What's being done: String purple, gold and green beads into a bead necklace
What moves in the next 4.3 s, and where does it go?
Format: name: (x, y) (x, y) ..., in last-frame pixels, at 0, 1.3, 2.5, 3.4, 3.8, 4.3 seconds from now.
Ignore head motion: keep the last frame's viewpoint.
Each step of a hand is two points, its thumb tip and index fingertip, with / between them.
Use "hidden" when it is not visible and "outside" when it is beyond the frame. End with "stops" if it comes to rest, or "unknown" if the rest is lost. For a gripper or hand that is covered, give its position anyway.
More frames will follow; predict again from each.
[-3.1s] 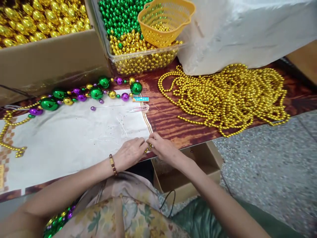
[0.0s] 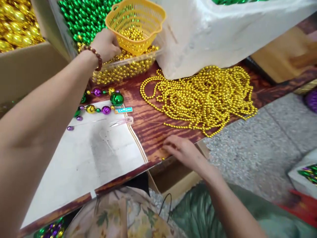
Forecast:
yellow plastic basket: (135, 26) outside (142, 23) (142, 25) stops
handful of small green beads: hidden hidden hidden hidden outside (95, 110)
left hand: (119, 52)/(120, 50) (124, 41)/(132, 44) (99, 2)/(105, 10) outside outside (102, 117)/(102, 117)
right hand: (164, 142)/(164, 144) (144, 7)/(144, 20) (151, 40)/(153, 48) (162, 26)/(159, 30) (147, 18)/(144, 15) (113, 101)/(111, 101)

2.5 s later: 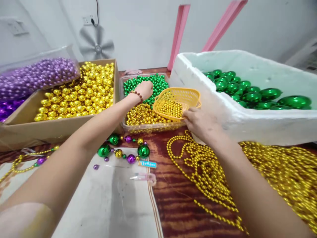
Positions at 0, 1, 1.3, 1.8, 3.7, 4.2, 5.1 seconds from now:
handful of small green beads: hidden hidden (143, 110) (124, 158) hidden hidden (110, 159)
long beading needle: (118, 167) hidden hidden hidden hidden hidden (139, 174)
left hand: (150, 90)/(151, 92) (156, 78)/(155, 78) (159, 96)/(159, 98) (124, 165)/(124, 164) unknown
right hand: (184, 118)/(185, 121) (195, 113)/(191, 112) (185, 118)/(182, 113) (140, 157)/(138, 155) unknown

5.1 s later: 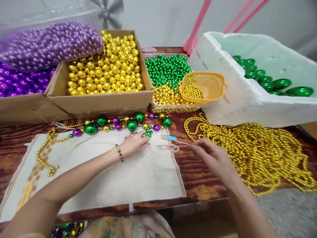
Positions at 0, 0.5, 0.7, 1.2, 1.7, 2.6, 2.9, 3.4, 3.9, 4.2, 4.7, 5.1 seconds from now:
long beading needle: (182, 143) (185, 157) (188, 159) (151, 176) (140, 180) (119, 186) (133, 188) (138, 188) (139, 187) (140, 186) stops
thin white thread: hidden hidden hidden hidden (123, 175) (128, 179) (137, 187) (141, 186) (141, 186) (142, 185) stops
left hand: (147, 143)/(146, 143) (152, 140)/(151, 138) (153, 142)/(153, 138) (149, 202)/(153, 200) (114, 196)/(116, 193) (118, 191)/(123, 181) (134, 195)/(138, 185) (137, 195)/(143, 187) (137, 194)/(144, 187) (138, 192)/(144, 186) (139, 191)/(145, 186) (140, 192)/(146, 186)
right hand: (191, 146)/(192, 149) (197, 162)/(197, 164) (201, 165)/(201, 168) (155, 199)/(156, 202) (131, 168)/(130, 170) (130, 179)/(131, 182) (140, 193)/(141, 198) (143, 191)/(145, 197) (144, 188)/(145, 194) (144, 187)/(145, 192) (147, 188)/(147, 190) (148, 187)/(148, 189)

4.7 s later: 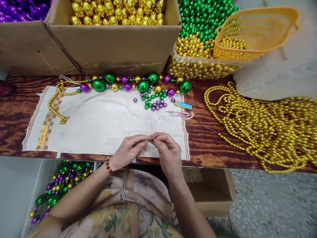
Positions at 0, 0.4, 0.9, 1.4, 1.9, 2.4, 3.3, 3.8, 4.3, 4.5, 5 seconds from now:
long beading needle: (150, 139) (150, 139) (150, 139) (151, 140) (152, 141) (152, 140) (152, 139) (149, 148) (142, 169) (149, 168) hidden
thin white thread: (151, 138) (152, 137) (152, 138) (152, 139) (154, 139) (153, 139) (165, 138) (212, 214) (201, 183) (205, 194) hidden
left hand: (146, 142)/(153, 140) (148, 143)/(154, 140) (149, 143)/(153, 140) (148, 143)/(154, 140) (149, 143)/(154, 140) (149, 143)/(154, 140) (146, 143)/(155, 139) (135, 160)/(152, 149) (127, 175)/(146, 168) (131, 175)/(150, 168) (151, 147)/(154, 126)
right hand: (155, 140)/(155, 142) (157, 139)/(156, 142) (155, 140)/(154, 142) (156, 141)/(155, 143) (158, 141)/(156, 143) (158, 139)/(156, 142) (187, 135)/(186, 136) unknown

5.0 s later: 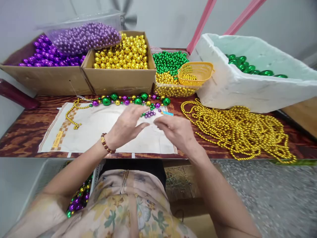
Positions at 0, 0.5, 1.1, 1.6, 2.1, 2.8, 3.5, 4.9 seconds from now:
long beading needle: hidden hidden hidden hidden hidden (153, 125) (144, 124) hidden
thin white thread: hidden hidden hidden hidden hidden (177, 149) (173, 141) hidden
small green bead: hidden hidden hidden hidden hidden (141, 111) (133, 112) hidden
left hand: (145, 120)/(146, 110) (148, 116)/(146, 107) (146, 120)/(146, 122) (135, 141)/(135, 144) (131, 116)/(133, 116) (141, 111)/(142, 111) (132, 111)/(135, 110) (51, 65)/(46, 65)
right hand: (156, 122)/(153, 124) (161, 107)/(161, 107) (168, 102)/(168, 105) unknown

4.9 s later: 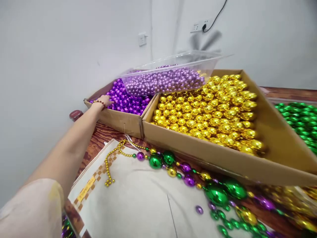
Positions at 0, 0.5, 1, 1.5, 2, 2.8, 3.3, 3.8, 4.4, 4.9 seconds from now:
long beading needle: hidden hidden (184, 232) outside outside outside outside outside outside outside
large purple bead: hidden hidden (149, 144) outside outside outside outside outside outside outside
left hand: (114, 102)/(111, 100) (125, 104)/(128, 102) (148, 140)/(155, 136) outside outside outside outside outside outside outside

